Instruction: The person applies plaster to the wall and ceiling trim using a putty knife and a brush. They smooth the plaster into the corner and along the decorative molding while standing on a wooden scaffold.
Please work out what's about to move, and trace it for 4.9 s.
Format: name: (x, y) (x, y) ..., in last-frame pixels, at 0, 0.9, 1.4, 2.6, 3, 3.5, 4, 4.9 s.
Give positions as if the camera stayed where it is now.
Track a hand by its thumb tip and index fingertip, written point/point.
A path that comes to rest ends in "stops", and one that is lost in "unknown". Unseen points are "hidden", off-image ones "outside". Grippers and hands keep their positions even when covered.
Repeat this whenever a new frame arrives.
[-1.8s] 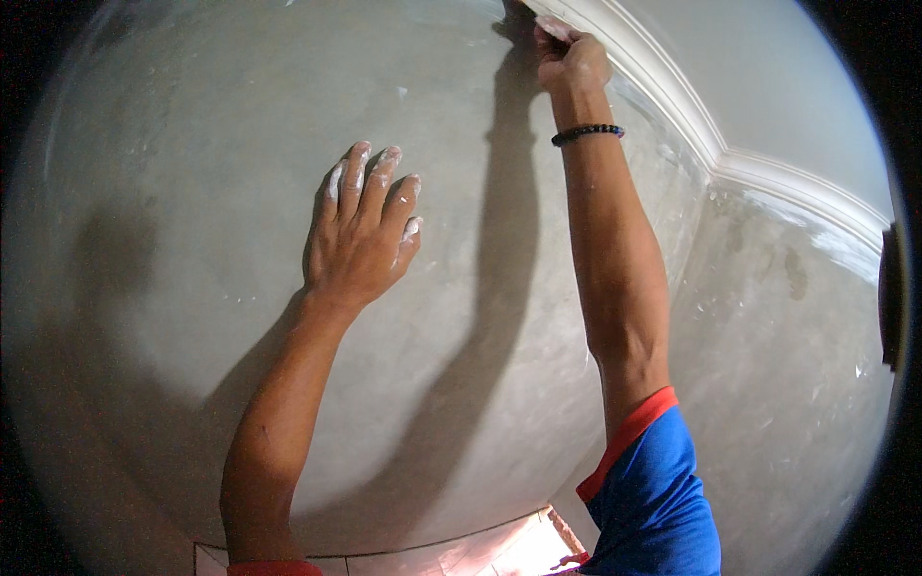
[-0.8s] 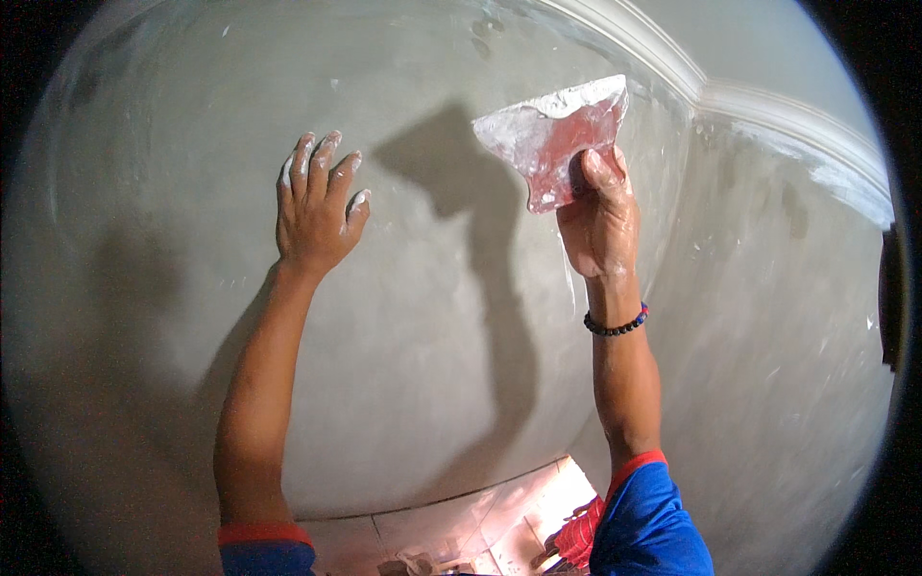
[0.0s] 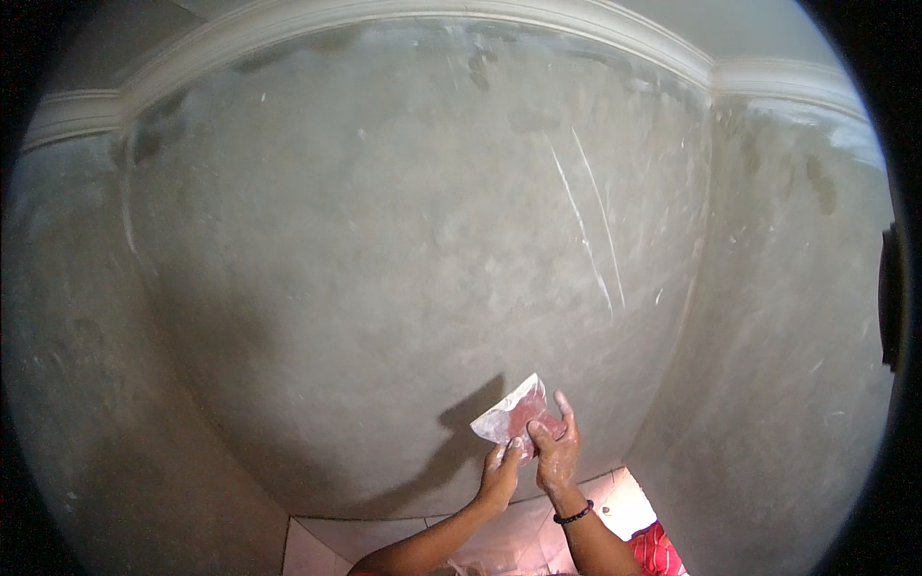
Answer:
wide red putty knife: (519, 415) (435, 540) (477, 558) (477, 554) (507, 505) (524, 472) (525, 456) (461, 200)
small dark brush: hidden hidden hidden (525, 533) (530, 486) (546, 452) (545, 439) (588, 218)
left hand: (516, 441)/(523, 435) (428, 541)/(433, 548) (469, 559)/(479, 562) (474, 563)/(472, 564) (505, 516)/(503, 511) (521, 484)/(522, 474) (522, 469)/(524, 461) (462, 221)/(460, 216)
right hand: (532, 424)/(556, 395) outside outside (518, 536)/(524, 531) (526, 490)/(534, 481) (542, 456)/(551, 446) (541, 446)/(550, 431) (587, 223)/(596, 209)

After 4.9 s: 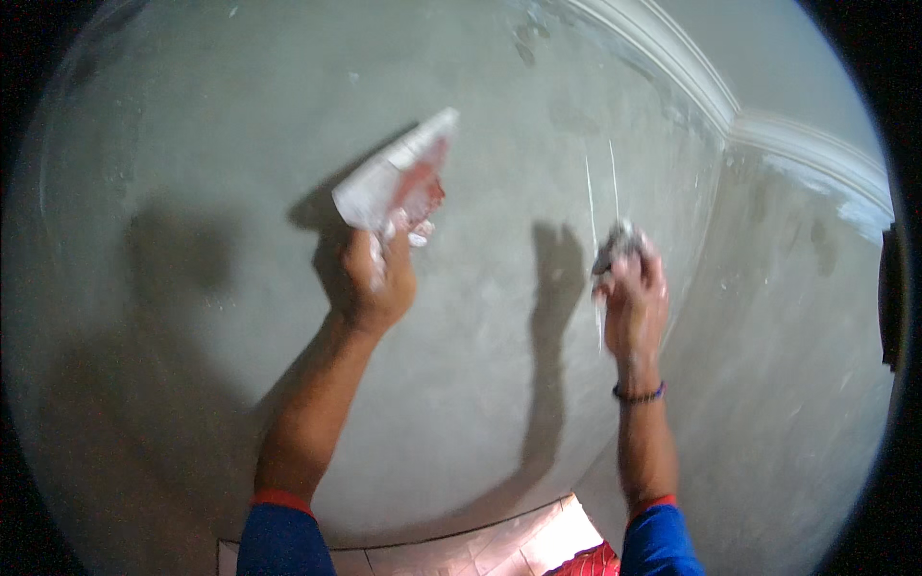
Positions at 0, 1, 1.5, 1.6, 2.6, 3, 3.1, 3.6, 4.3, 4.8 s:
wide red putty knife: (401, 179) (399, 210) (401, 215) (402, 216) (427, 213) (446, 209) (448, 211) (435, 205) (465, 218) (462, 226)
small dark brush: (617, 249) outside outside outside outside outside outside outside outside outside
left hand: (397, 220)/(393, 210) (389, 248)/(384, 212) (391, 249)/(392, 216) (389, 250)/(391, 217) (404, 253)/(405, 209) (422, 251)/(421, 204) (423, 253)/(420, 205) (418, 247)/(407, 190) (437, 259)/(437, 206) (435, 263)/(436, 219)
right hand: (622, 260)/(626, 235) outside outside outside outside outside outside outside (660, 7)/outside outside

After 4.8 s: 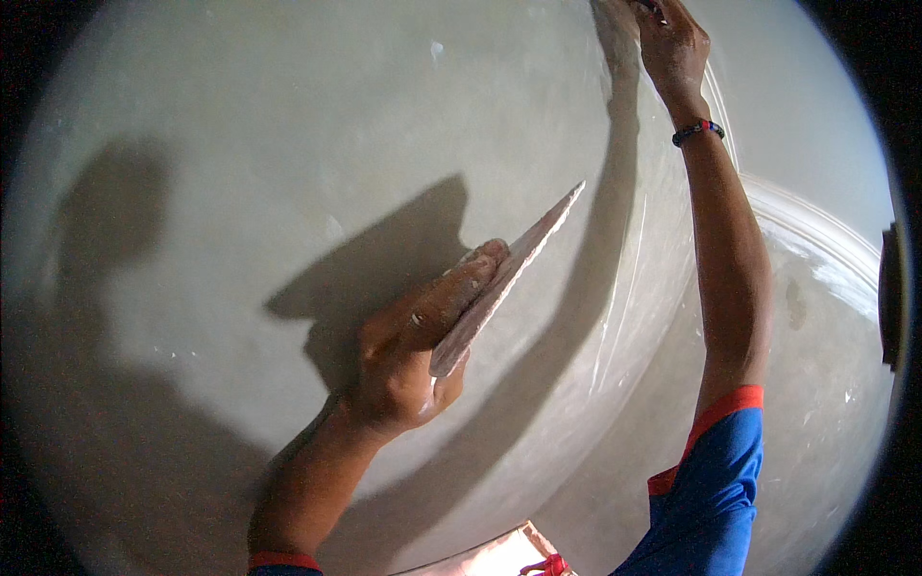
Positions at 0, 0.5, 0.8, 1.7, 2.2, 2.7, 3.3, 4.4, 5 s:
wide red putty knife: (501, 282) (502, 282) (493, 284) (490, 281) (496, 282) (500, 286) (501, 286) (509, 286) (508, 334)
small dark brush: (648, 6) (650, 24) (638, 20) (631, 12) (653, 34) (654, 45) (625, 14) outside (631, 2)
left hand: (459, 320)/(476, 272) (458, 316)/(473, 274) (455, 320)/(468, 277) (452, 320)/(466, 265) (457, 320)/(474, 264) (458, 323)/(476, 262) (462, 317)/(477, 263) (473, 319)/(490, 261) (484, 344)/(493, 298)
right hand: (646, 9)/outside (648, 33)/(652, 17) (643, 29)/(644, 14) (629, 21)/(639, 11) (651, 43)/(659, 34) (659, 59)/(664, 51) (629, 26)/(636, 17) (646, 12)/(651, 3) (647, 8)/outside

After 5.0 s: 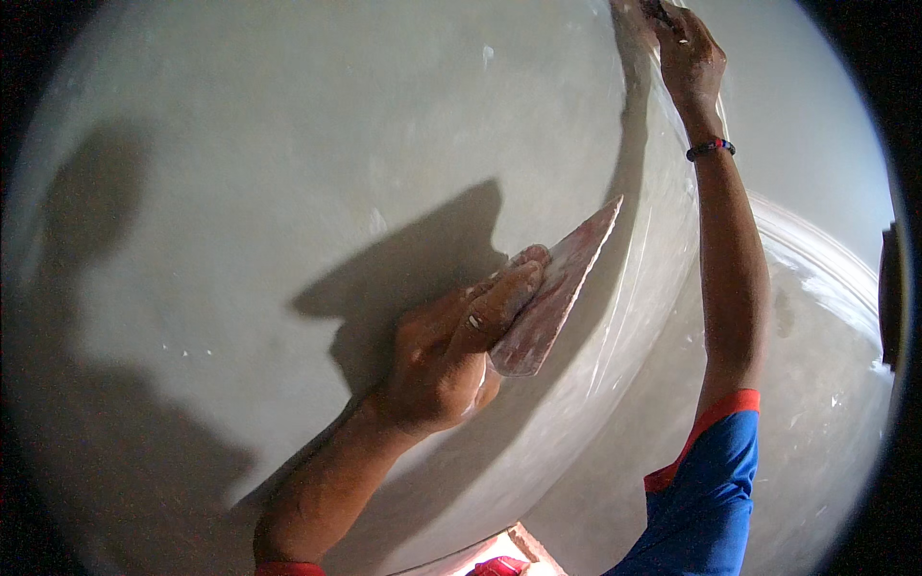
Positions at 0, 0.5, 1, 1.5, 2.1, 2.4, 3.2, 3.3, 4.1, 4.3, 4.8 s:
wide red putty knife: (552, 294) (566, 237) (570, 239) (566, 241) (566, 240) (576, 240) (568, 245) stops
small dark brush: (655, 10) (699, 45) (685, 32) outside (665, 7) (693, 56) (673, 23) (667, 16) (649, 6) (667, 39) (660, 17)
left hand: (518, 309)/(545, 247) (511, 274)/(547, 204) (512, 274)/(550, 214) (505, 271)/(544, 216) (516, 275)/(548, 202) (521, 279)/(552, 200) (501, 275)/(540, 218) (501, 274)/(541, 217) (521, 275)/(551, 198) (517, 277)/(552, 207) (514, 276)/(549, 205)
right hand: (670, 17)/(674, 5) (697, 52)/(700, 41) (686, 43)/(689, 29) (665, 12)/outside (669, 20)/(679, 13) (687, 60)/(695, 54) (673, 37)/(681, 32) (666, 28)/(675, 24) (656, 20)/(664, 14) (667, 47)/(676, 42) (665, 31)/(673, 26)

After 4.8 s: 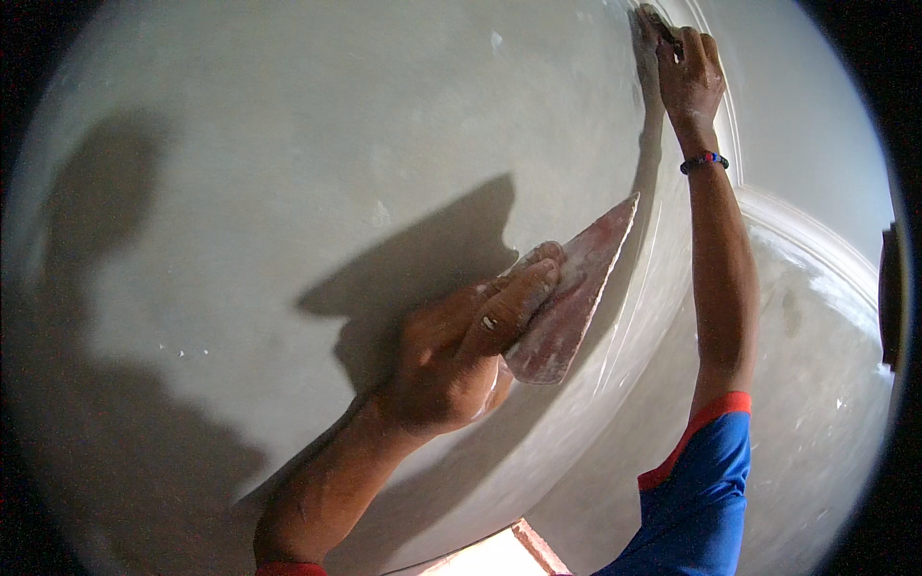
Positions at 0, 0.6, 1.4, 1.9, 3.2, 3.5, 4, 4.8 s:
small dark brush: (663, 30) (653, 41) (674, 76) (680, 52) hidden (649, 12) (680, 45) (688, 26)
right hand: (667, 45)/(675, 40) (659, 56)/(668, 49) (674, 90)/(679, 72) (683, 64)/(690, 49) (655, 6)/outside (661, 19)/outside (687, 56)/(690, 37) (698, 44)/(703, 36)

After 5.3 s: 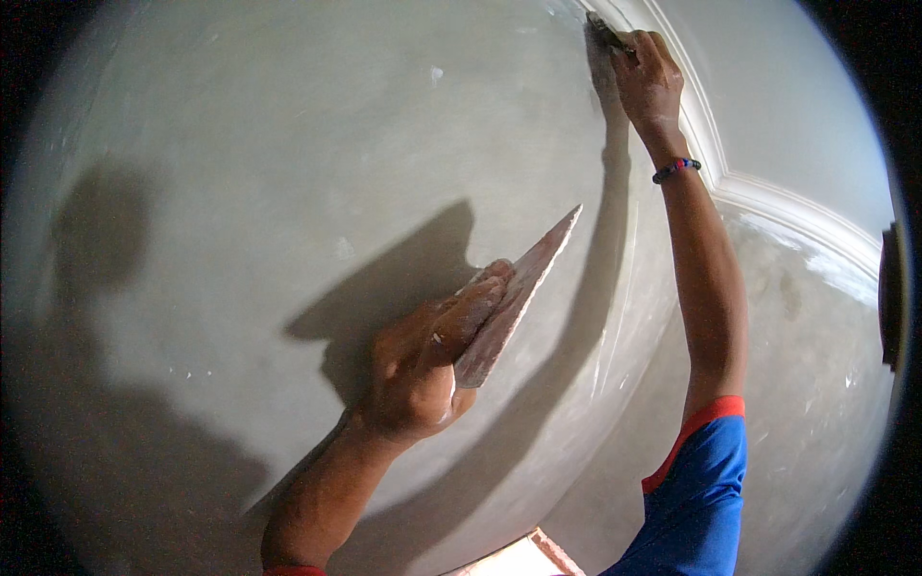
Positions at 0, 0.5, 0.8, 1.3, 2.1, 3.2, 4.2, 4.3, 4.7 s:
wide red putty knife: (513, 301) (508, 277) (504, 306) (506, 302) (436, 250) (463, 273) (518, 292) (525, 292) (557, 292)
small dark brush: (606, 33) (634, 66) (616, 31) (589, 75) (496, 225) (624, 95) (643, 50) (644, 47) hidden
left hand: (484, 330)/(498, 276) (473, 311)/(484, 252) (478, 327)/(486, 279) (476, 333)/(488, 287) (443, 293)/(434, 262) (442, 314)/(436, 289) (488, 340)/(508, 296) (499, 339)/(513, 300) (518, 344)/(551, 293)
right hand: (618, 50)/(624, 40) (637, 75)/(643, 64) (619, 40)/(622, 20) outside (510, 247)/(511, 212) (632, 114)/(628, 97) (641, 44)/(638, 28) (654, 55)/(653, 37) (651, 33)/(651, 16)

